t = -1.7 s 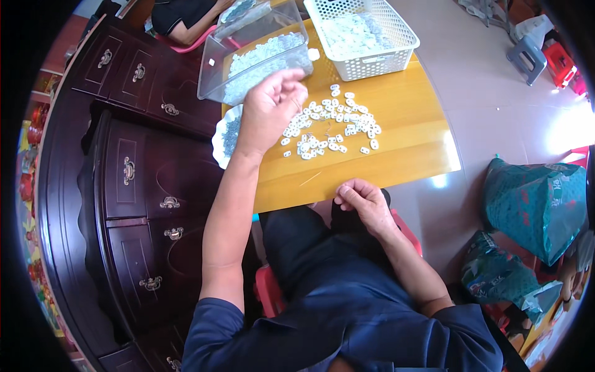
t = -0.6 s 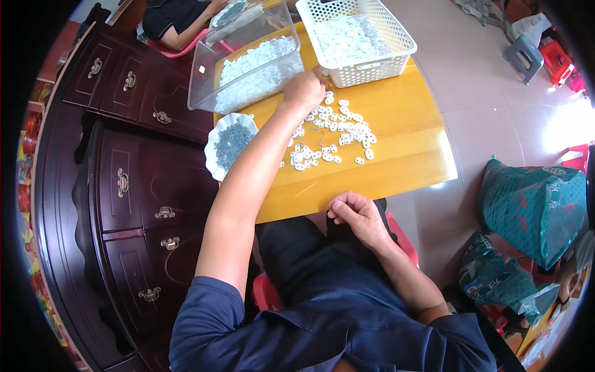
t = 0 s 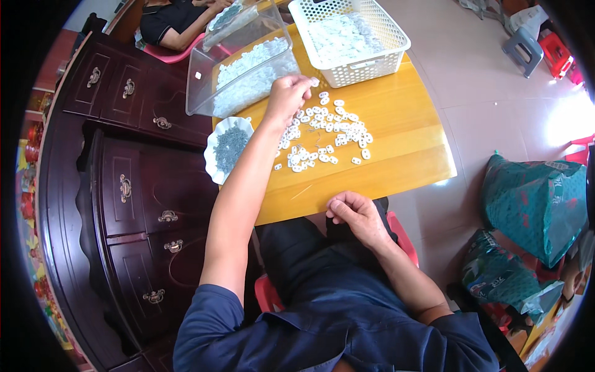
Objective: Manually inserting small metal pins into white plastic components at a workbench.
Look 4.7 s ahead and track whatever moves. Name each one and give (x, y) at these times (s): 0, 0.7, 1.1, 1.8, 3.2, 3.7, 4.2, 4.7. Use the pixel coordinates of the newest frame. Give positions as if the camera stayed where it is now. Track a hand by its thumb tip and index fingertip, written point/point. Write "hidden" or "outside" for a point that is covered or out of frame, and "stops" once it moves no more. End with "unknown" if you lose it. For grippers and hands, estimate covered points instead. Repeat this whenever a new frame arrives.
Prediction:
assembled white plastic piece: (314, 82) (336, 71) hidden hidden hidden hidden hidden hidden
left hand: (310, 81)/(312, 84) (330, 67)/(337, 71) (318, 67)/(317, 60) (317, 145)/(314, 144) (303, 233)/(301, 233) (297, 228)/(303, 238) (320, 236)/(321, 241) (323, 235)/(324, 239)
right hand: (333, 203)/(327, 208) (334, 201)/(329, 208) (334, 200)/(329, 206) (334, 200)/(329, 206) (311, 222)/(310, 228) (313, 218)/(313, 219) (341, 137)/(344, 135) (358, 142)/(360, 138)

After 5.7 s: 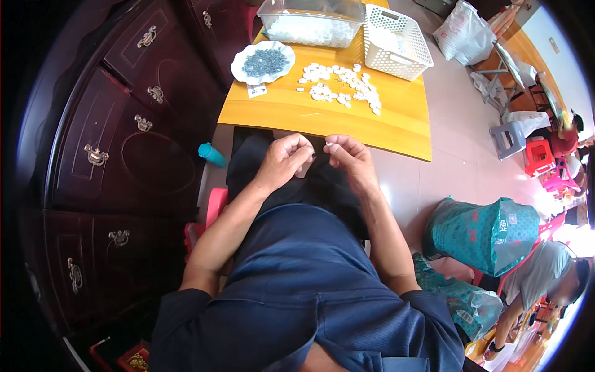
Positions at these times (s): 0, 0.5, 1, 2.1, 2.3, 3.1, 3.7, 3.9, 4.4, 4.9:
small white plastic insert: (329, 144) (325, 150) (324, 149) (322, 149) (326, 145) (396, 133) (382, 129) (369, 129) (341, 140) (335, 142)
white oval plastic shell: (377, 112) (377, 112) (377, 112) (377, 112) (377, 112) hidden hidden (352, 152) (328, 142) (328, 140)
small metal pin: (316, 152) (318, 148) (318, 149) (318, 153) (325, 144) hidden hidden hidden hidden (330, 142)
left hand: (311, 149)/(311, 154) (314, 145)/(316, 147) (316, 146)/(316, 148) (317, 147)/(318, 149) (320, 143)/(322, 142) (373, 120)/(372, 113) (350, 146)/(352, 145) (350, 152)/(351, 146) (326, 149)/(328, 136) (325, 145)/(328, 133)
right hand: (333, 146)/(328, 140) (331, 148)/(326, 145) (327, 149)/(325, 142) (325, 151)/(324, 146) (329, 148)/(329, 143) (398, 135)/(401, 131) (383, 131)/(384, 127) (373, 131)/(374, 127) (346, 140)/(345, 135) (339, 143)/(338, 140)

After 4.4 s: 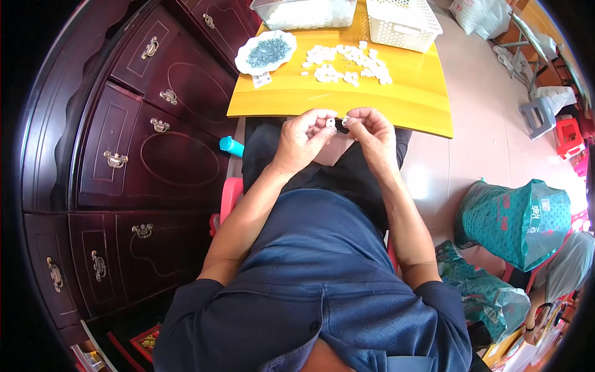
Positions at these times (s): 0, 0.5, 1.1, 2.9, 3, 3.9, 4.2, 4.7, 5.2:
small white plastic insert: (346, 120) (340, 123) (342, 125) (334, 129) (334, 129) hidden hidden hidden hidden
left hand: (332, 131)/(332, 117) (330, 127)/(332, 114) (332, 128)/(334, 114) (336, 137)/(338, 117) (336, 136)/(337, 116) (334, 134)/(336, 121) (334, 132)/(335, 119) (337, 120)/(338, 117) (360, 11)/(364, 9)
right hand: (351, 120)/(350, 114) (345, 124)/(343, 120) (346, 124)/(344, 121) (338, 129)/(333, 132) (338, 128)/(333, 131) (341, 125)/(332, 129) (340, 123)/(331, 128) (346, 118)/(337, 123) (357, 113)/(351, 125)

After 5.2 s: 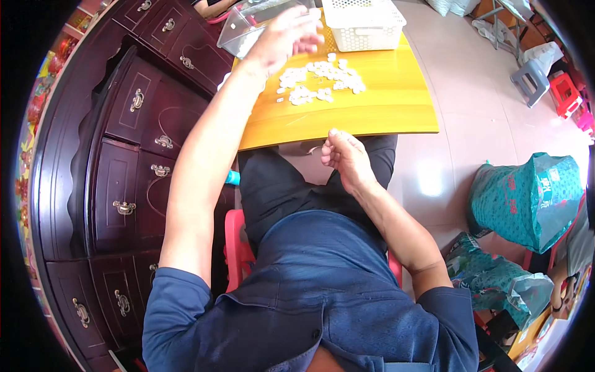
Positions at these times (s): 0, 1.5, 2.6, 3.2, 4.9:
left hand: (313, 28)/(318, 24) (330, 106)/(329, 96) (316, 143)/(315, 141) (307, 159)/(306, 158) (291, 151)/(294, 153)
right hand: (334, 131)/(330, 144) (330, 134)/(326, 146) (332, 108)/(339, 106) (332, 103)/(339, 103) (304, 152)/(302, 147)

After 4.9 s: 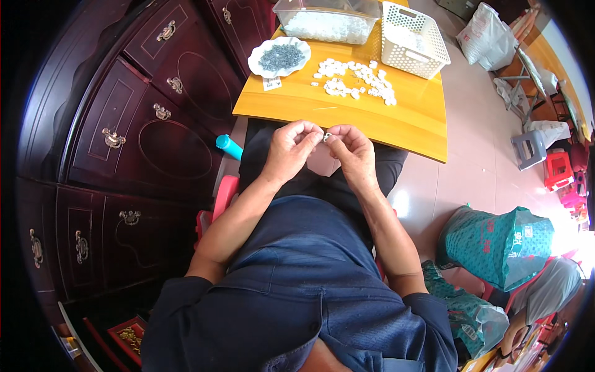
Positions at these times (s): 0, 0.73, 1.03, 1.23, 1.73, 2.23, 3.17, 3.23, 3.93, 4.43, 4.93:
small white plastic insert: (327, 136) (327, 134) (326, 133) (325, 133) (348, 122) (351, 122) (352, 120) (353, 120) (352, 119) stops
left hand: (320, 133)/(321, 136) (321, 133)/(321, 135) (321, 132)/(322, 135) (322, 131)/(322, 134) (320, 95)/(324, 87) (329, 94)/(329, 91) (354, 158)/(356, 153) (354, 156)/(356, 151) (348, 147)/(347, 141) (343, 143)/(341, 138) (338, 145)/(342, 141)
right hand: (330, 138)/(329, 133) (329, 136)/(328, 133) (327, 135)/(327, 132) (327, 135)/(328, 132) (350, 124)/(351, 120) (354, 123)/(354, 119) (355, 123)/(355, 120) (355, 122)/(355, 120) (355, 122)/(354, 119) stops

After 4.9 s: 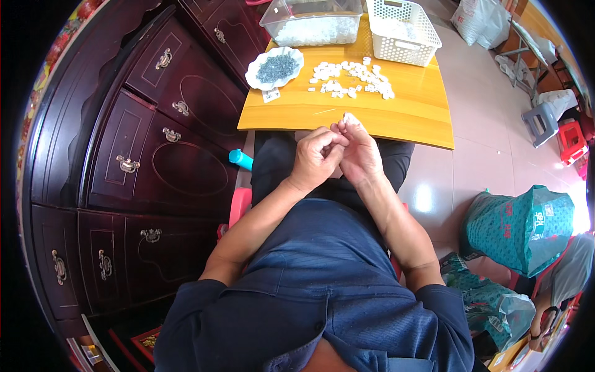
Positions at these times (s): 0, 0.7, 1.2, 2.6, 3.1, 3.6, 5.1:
small white plastic insert: (346, 115) (355, 113) (351, 113) (342, 118) (340, 118) (340, 120) (325, 135)
white oval plastic shell: (340, 144) (342, 147) (346, 153) hidden (342, 159) (333, 149) (309, 135)
left hand: (339, 146)/(342, 142) (346, 150)/(344, 142) (345, 157)/(348, 148) (344, 164)/(351, 155) (340, 162)/(342, 156) (333, 150)/(335, 147) (309, 142)/(310, 127)
right hand: (350, 122)/(347, 118) (360, 119)/(355, 114) (357, 120)/(351, 114) (350, 122)/(341, 118) (348, 124)/(340, 119) (347, 125)/(341, 119) (330, 135)/(326, 131)

